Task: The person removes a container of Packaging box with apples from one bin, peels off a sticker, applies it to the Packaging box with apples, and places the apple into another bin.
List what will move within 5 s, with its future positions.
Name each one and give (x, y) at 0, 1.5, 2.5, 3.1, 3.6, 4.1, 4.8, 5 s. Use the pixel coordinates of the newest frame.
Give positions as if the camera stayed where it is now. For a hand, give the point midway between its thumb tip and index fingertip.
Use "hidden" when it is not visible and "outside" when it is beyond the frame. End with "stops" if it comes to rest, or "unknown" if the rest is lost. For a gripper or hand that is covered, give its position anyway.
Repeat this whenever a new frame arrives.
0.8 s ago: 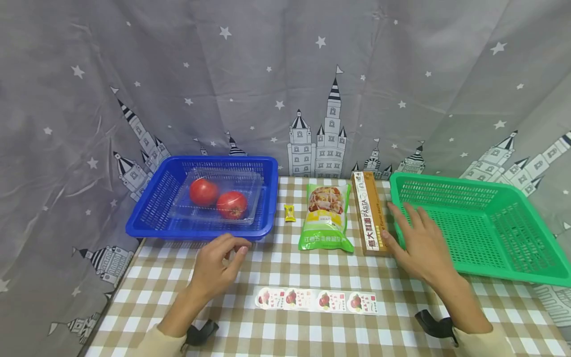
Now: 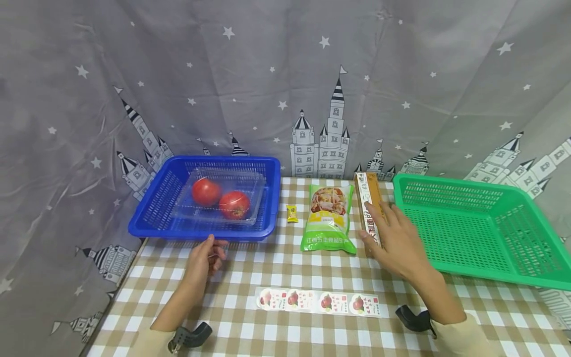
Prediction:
clear plastic box with two apples: (221, 196) (221, 196) (221, 196) (219, 197) (219, 196) (218, 191) (210, 193) (211, 189)
right hand: (352, 217) (267, 202) (228, 184) (233, 189) (232, 194) (232, 193) (230, 190) (236, 188)

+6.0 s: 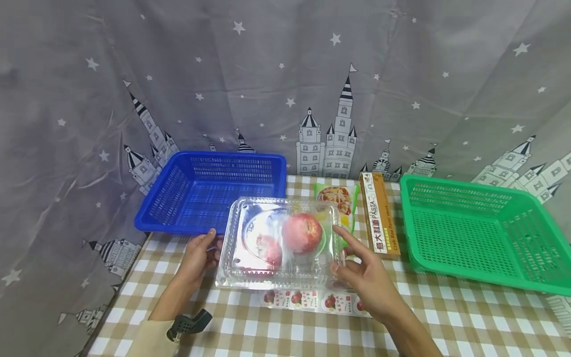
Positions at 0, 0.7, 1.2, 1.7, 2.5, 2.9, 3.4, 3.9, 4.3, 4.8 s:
clear plastic box with two apples: (281, 243) (306, 306) (310, 326) (315, 327) stops
strip of fruit stickers: (321, 301) (321, 301) (321, 301) (321, 301) (327, 278) (325, 280) (324, 274) (320, 262) stops
single fruit label sticker: (276, 297) hidden hidden hidden hidden hidden (275, 271) (280, 263) (285, 264) (297, 262)
left hand: (210, 234) (210, 234) (218, 237) (261, 270) (264, 276) (263, 275) (261, 263) (269, 252) (280, 249) (287, 246)
right hand: (322, 245) (348, 309) (356, 344) (361, 348) (363, 346) (363, 345) (369, 324) (361, 283) (313, 264) (290, 257)

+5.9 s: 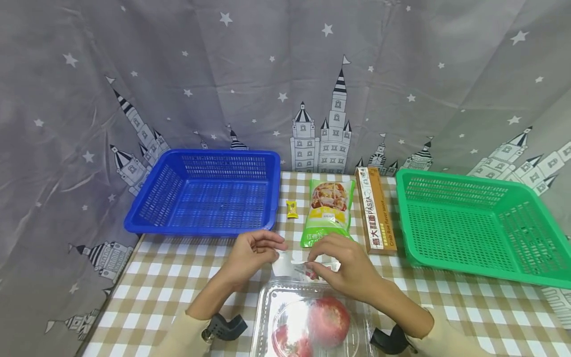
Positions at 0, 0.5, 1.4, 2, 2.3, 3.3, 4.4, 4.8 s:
single fruit label sticker: (306, 269) (319, 279) (318, 323) stops
left hand: (270, 248) (260, 251) (258, 269) (258, 284) (259, 287) (262, 310) (263, 328) (258, 329)
right hand: (298, 262) (314, 268) (313, 309) (317, 310) (314, 311) (308, 313) (309, 320) (351, 281)

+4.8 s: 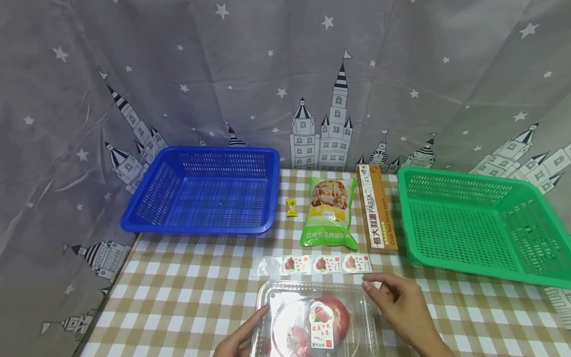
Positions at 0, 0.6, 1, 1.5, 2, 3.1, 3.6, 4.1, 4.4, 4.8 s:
clear plastic box with two apples: (313, 327) (313, 327) (315, 327) (322, 324) (323, 303) (377, 264) (399, 248) (431, 234) (447, 229) (473, 225)
single fruit label sticker: (321, 325) (321, 325) (322, 326) (330, 324) (329, 287) (380, 248) (400, 231) (430, 219) (447, 213) (471, 208)
left hand: (257, 331) (255, 329) (256, 330) (264, 324) (263, 294) (308, 251) (331, 234) (360, 219) (375, 214) (399, 207)
right hand: (351, 282) (421, 262) (453, 273) stops

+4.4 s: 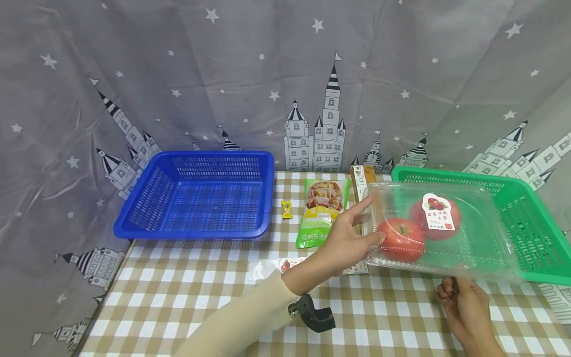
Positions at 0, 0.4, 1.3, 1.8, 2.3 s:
clear plastic box with two apples: (439, 228) (465, 223) (473, 225) (468, 227) hidden
single fruit label sticker: (438, 212) (462, 207) (477, 210) (471, 214) hidden
left hand: (368, 214) (391, 207) (417, 205) (418, 207) unknown

